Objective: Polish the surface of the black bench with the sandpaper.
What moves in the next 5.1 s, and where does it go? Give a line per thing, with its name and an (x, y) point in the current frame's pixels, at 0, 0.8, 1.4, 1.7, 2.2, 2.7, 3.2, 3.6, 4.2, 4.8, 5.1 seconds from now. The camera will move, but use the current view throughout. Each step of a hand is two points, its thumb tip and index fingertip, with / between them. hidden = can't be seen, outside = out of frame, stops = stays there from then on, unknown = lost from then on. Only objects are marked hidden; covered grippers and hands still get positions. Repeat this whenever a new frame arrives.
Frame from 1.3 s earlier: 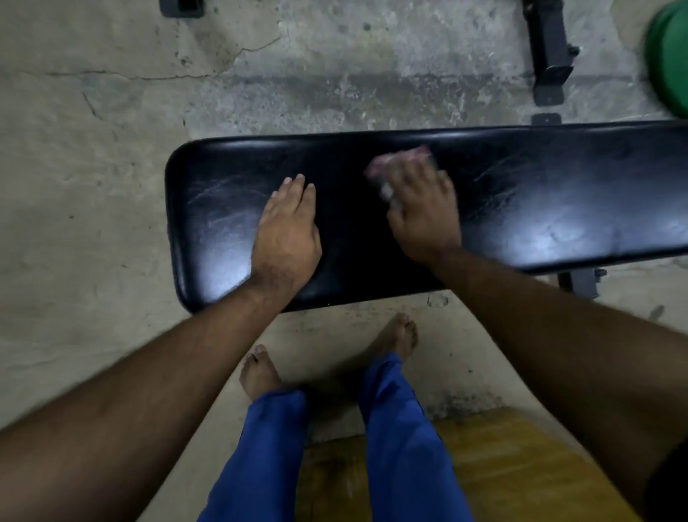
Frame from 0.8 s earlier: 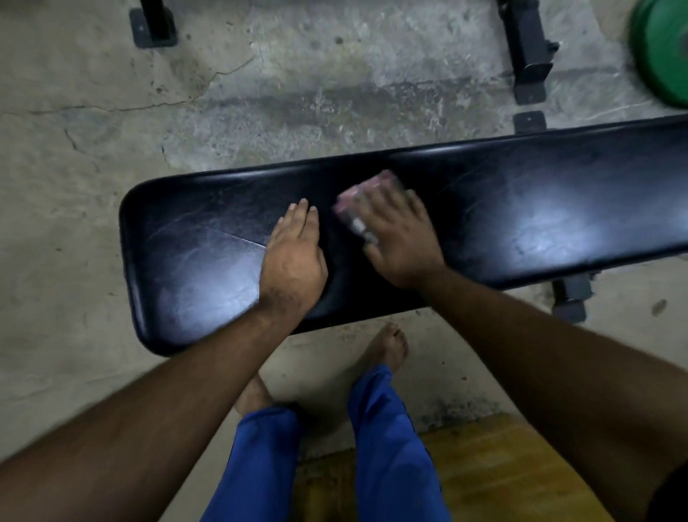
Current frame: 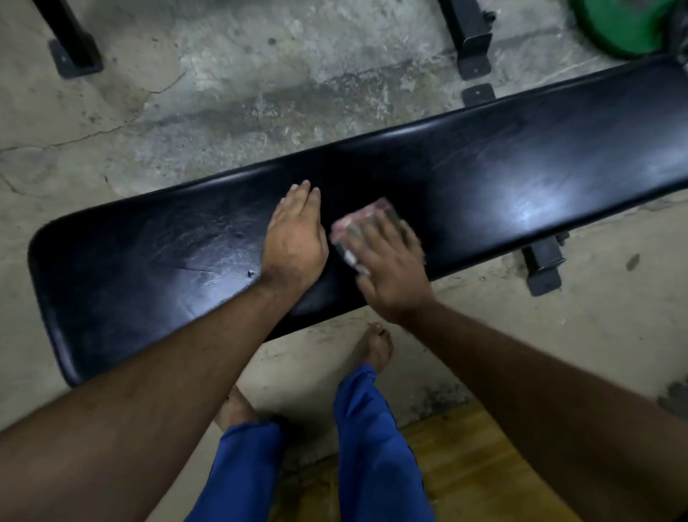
folded green and pink sandpaper: (362, 228) (394, 140) (469, 183) (472, 167) (488, 102) (517, 178) (553, 124) (589, 91) (679, 69) (675, 127) outside
left hand: (311, 219)/(311, 189) (360, 203)/(354, 180) (424, 213)/(409, 175) (435, 202)/(415, 161) (443, 176)/(428, 146) (479, 172)/(470, 146) (520, 151)/(510, 127) (553, 140)/(537, 117) (610, 139)/(597, 108) (620, 139)/(610, 118) (646, 130)/(636, 109)
right hand: (361, 269)/(348, 226) (394, 178)/(389, 137) (454, 221)/(456, 176) (463, 207)/(463, 161) (487, 130)/(486, 94) (525, 211)/(516, 171) (551, 161)/(538, 125) (596, 122)/(587, 84) (662, 95)/(668, 62) (662, 155)/(667, 118) outside/(683, 120)

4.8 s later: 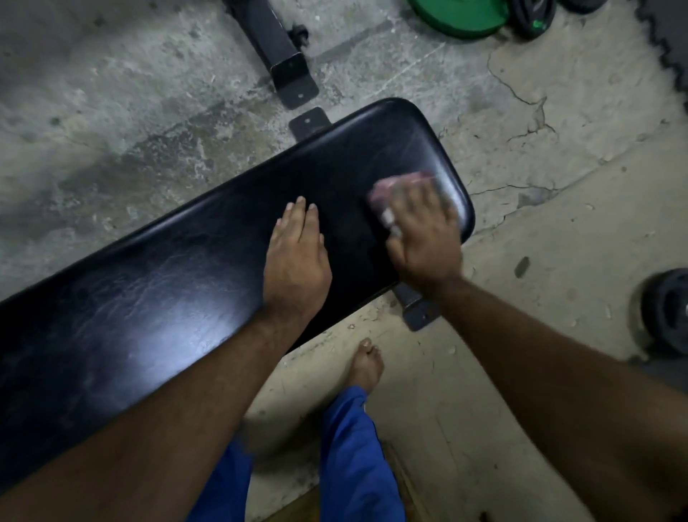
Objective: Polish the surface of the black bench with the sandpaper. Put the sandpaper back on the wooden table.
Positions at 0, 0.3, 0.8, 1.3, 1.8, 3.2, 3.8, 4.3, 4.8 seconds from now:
folded green and pink sandpaper: (398, 196) (425, 185) (406, 125) (433, 139) (376, 187) hidden hidden outside outside
left hand: (315, 236)/(309, 207) (350, 215)/(344, 185) (380, 224)/(358, 183) (379, 223)/(359, 178) (315, 188)/(316, 206) unknown
right hand: (389, 233)/(390, 184) (424, 219)/(418, 177) (414, 155)/(400, 111) (443, 163)/(430, 116) (398, 150)/(360, 155) unknown

